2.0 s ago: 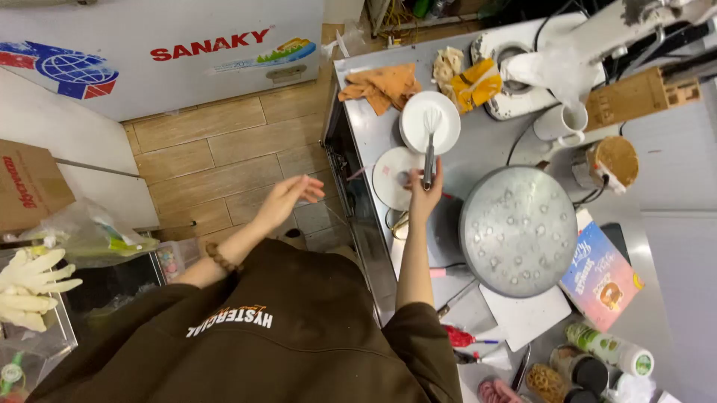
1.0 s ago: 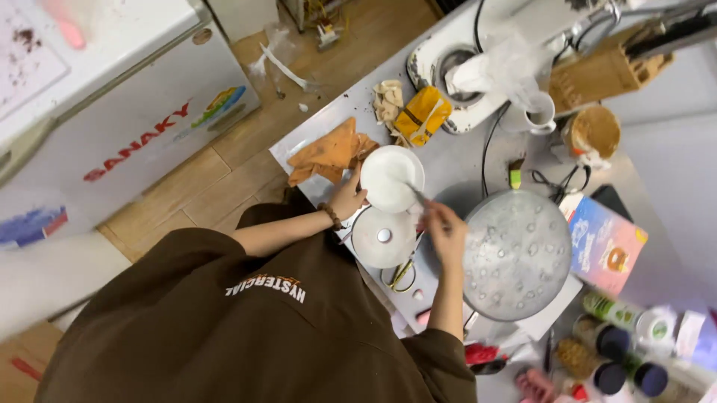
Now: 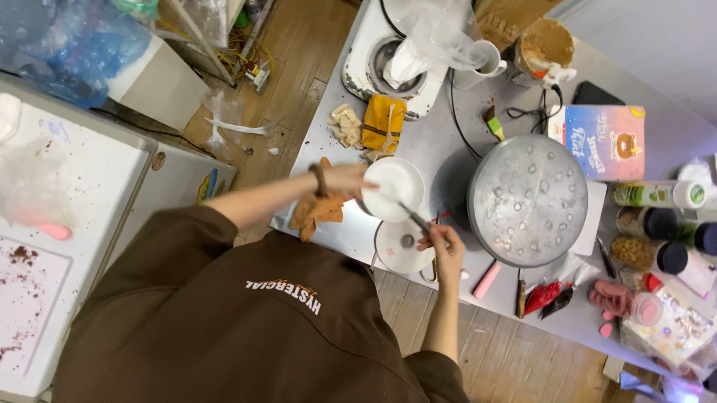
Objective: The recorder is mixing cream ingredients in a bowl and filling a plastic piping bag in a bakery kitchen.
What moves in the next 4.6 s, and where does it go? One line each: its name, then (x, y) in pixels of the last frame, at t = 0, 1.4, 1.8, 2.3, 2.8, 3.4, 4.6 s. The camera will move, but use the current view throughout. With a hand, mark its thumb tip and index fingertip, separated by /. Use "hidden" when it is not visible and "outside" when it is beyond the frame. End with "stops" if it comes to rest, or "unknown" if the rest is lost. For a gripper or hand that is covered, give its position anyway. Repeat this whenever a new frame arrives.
metal whisk with gray handle: (412, 215) (407, 210) (399, 212) stops
clear plastic piping bag with white cream: (426, 47) (426, 47) (427, 40) (467, 138) (421, 220) (447, 262) (493, 236)
left hand: (378, 186)/(374, 179) (389, 50)/(392, 48) outside/(410, 12) (451, 74)/(472, 47) (369, 205)/(402, 156) (401, 187)/(457, 154) (490, 297)/(506, 311)
right hand: (439, 229)/(433, 226) (425, 229)/(425, 223) (411, 253)/(419, 240) (450, 198)/(448, 170) (461, 250)/(447, 216) (517, 309)/(525, 278) (476, 248)/(456, 228)

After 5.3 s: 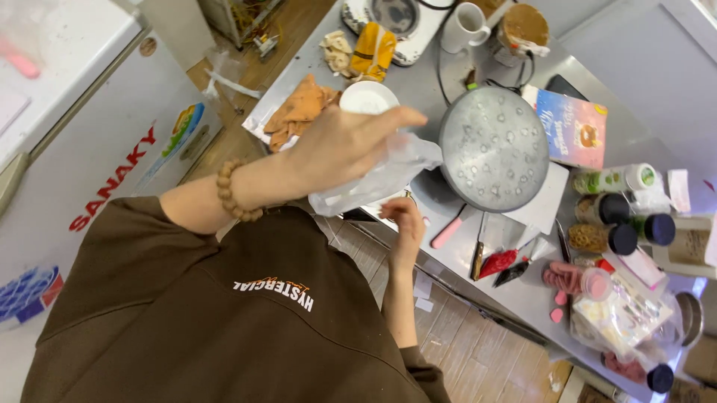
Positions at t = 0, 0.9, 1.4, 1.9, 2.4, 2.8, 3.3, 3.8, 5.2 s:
clear plastic piping bag with white cream: (381, 174) (137, 80) (90, 87) (510, 124) hidden hidden hidden hidden hidden
red and gold cream carton: hidden hidden hidden hidden hidden hidden hidden outside (17, 188)
left hand: (407, 146)/(418, 120) (228, 217)/(235, 155) (181, 166)/(192, 114) (213, 181)/(221, 152) (62, 211)/(9, 207) (75, 209)/(60, 211) outside outside (32, 207)/(12, 163)
right hand: (406, 211)/(388, 208) (246, 135)/(244, 147) (115, 172)/(158, 101) (514, 149)/(509, 154) (499, 102)/(502, 105) unknown

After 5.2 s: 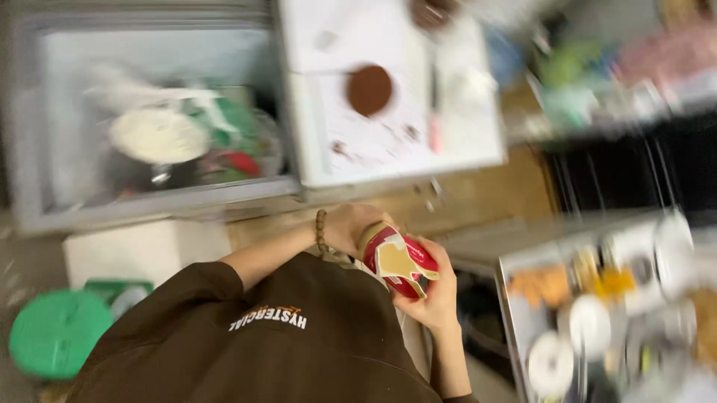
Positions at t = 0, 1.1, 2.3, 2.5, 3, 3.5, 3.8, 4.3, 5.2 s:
metal whisk with gray handle: (584, 358) (584, 358) (584, 358) (584, 358) (584, 358) (549, 328) (549, 332) (563, 348) (588, 355)
red and gold cream carton: (398, 260) (576, 361) (590, 358) (611, 368) (608, 342) (550, 223) (529, 215) stops
left hand: (378, 262)/(394, 231) (495, 380)/(519, 373) (520, 364)/(540, 364) (543, 365)/(571, 363) (570, 347)/(589, 313) (532, 246)/(551, 212) (516, 239)/(527, 204) (514, 234)/(528, 202) (512, 234)/(529, 204)
right hand: (390, 285)/(422, 242) (559, 356)/(590, 373) (577, 347)/(609, 367) (597, 359)/(643, 384) (588, 330)/(631, 367) (551, 349)/(548, 347) (548, 337)/(545, 341) (551, 341)/(548, 342) (578, 349)/(573, 353)

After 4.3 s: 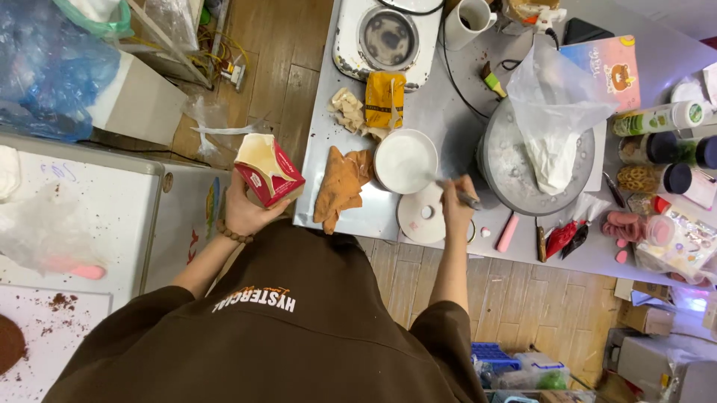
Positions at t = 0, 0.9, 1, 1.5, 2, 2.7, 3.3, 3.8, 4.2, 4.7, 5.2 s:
metal whisk with gray handle: (445, 186) (460, 176) (439, 180) (450, 176) (445, 180) (447, 179) (446, 178) (439, 180) (450, 172) (428, 180) (440, 161)
red and gold cream carton: (268, 171) (266, 178) (270, 180) (304, 181) (358, 177) (354, 173) (366, 165) (411, 93) (406, 6) (401, 10) (423, 26)
left hand: (287, 201)/(254, 162) (284, 206)/(254, 166) (286, 207)/(258, 167) (301, 208)/(288, 164) (336, 195)/(361, 163) (342, 180)/(356, 165) (347, 180)/(363, 161) (373, 138)/(400, 83) (397, 41)/outside (400, 41)/outside (390, 49)/(372, 10)
right hand: (435, 187)/(436, 189) (453, 173)/(454, 180) (444, 174)/(446, 181) (455, 172)/(456, 181) (462, 183)/(457, 189) (463, 183)/(458, 187) (462, 182)/(457, 187) (436, 178)/(433, 180) (440, 170)/(440, 171) (432, 173)/(436, 175) (445, 166)/(448, 170)

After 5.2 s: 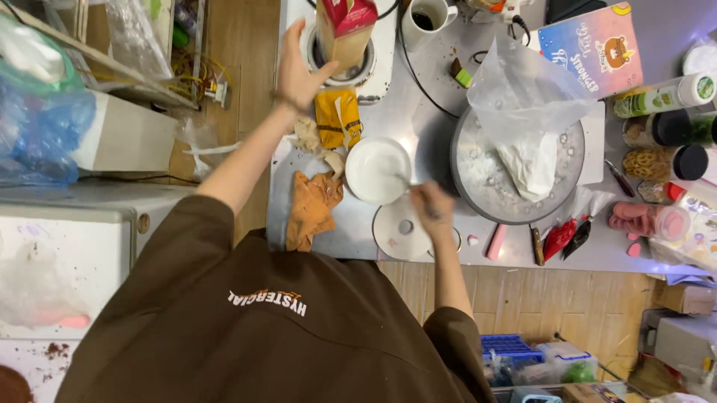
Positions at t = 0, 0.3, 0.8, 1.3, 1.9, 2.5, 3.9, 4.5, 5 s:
metal whisk with gray handle: (411, 187) (395, 221) (399, 234) (414, 226) (417, 223) (416, 223) (430, 222) (412, 235) (421, 304)
white mixing bowl: (378, 170) (378, 170) (399, 187) (405, 191) (406, 193) (411, 185) (410, 183) (408, 193) (402, 237)
left hand: (338, 77)/(310, 40) (369, 204)/(362, 195) (383, 206)/(368, 182) (378, 195)/(375, 184) (378, 193)/(377, 182) (383, 191)/(383, 180) (384, 188)/(383, 173) (381, 205)/(378, 176) (372, 211)/(377, 186)
right hand: (415, 195)/(419, 198) (408, 226)/(409, 225) (404, 238)/(407, 237) (408, 241)/(409, 238) (406, 237)/(412, 236) (404, 236)/(406, 239) (422, 217)/(431, 221) (412, 245)/(418, 238) (428, 293)/(436, 302)

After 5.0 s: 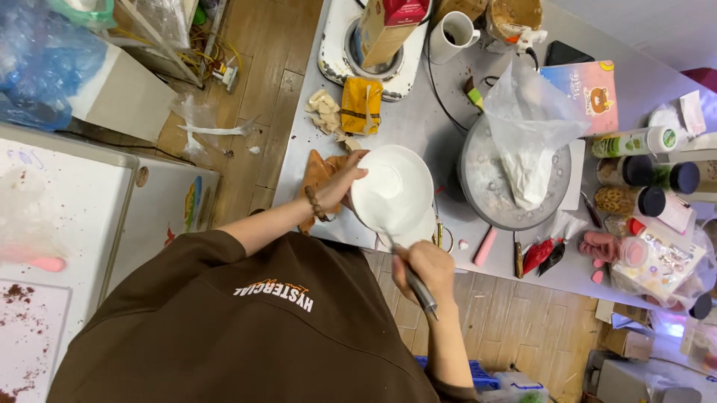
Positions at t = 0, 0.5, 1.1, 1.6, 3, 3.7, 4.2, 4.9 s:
metal whisk with gray handle: (401, 255) (420, 248) (383, 264) (390, 256) (373, 250) (398, 235) (390, 244) (396, 232)
white mixing bowl: (392, 190) (387, 210) (373, 188) (378, 204) (370, 183) (374, 205) (381, 194) (393, 182)
left hand: (365, 173)/(372, 156) (357, 178)/(372, 165) (341, 165)/(356, 147) (348, 171)/(364, 154) (339, 157)/(357, 143) (352, 172)/(368, 162) (354, 171)/(363, 156) (359, 161)/(369, 149)
right hand: (409, 246)/(415, 254) (421, 255)/(421, 252) (373, 274)/(375, 278) (389, 246)/(395, 251) (370, 242)/(374, 243) (391, 237)/(394, 234) (405, 242)/(403, 247) (387, 233)/(390, 230)

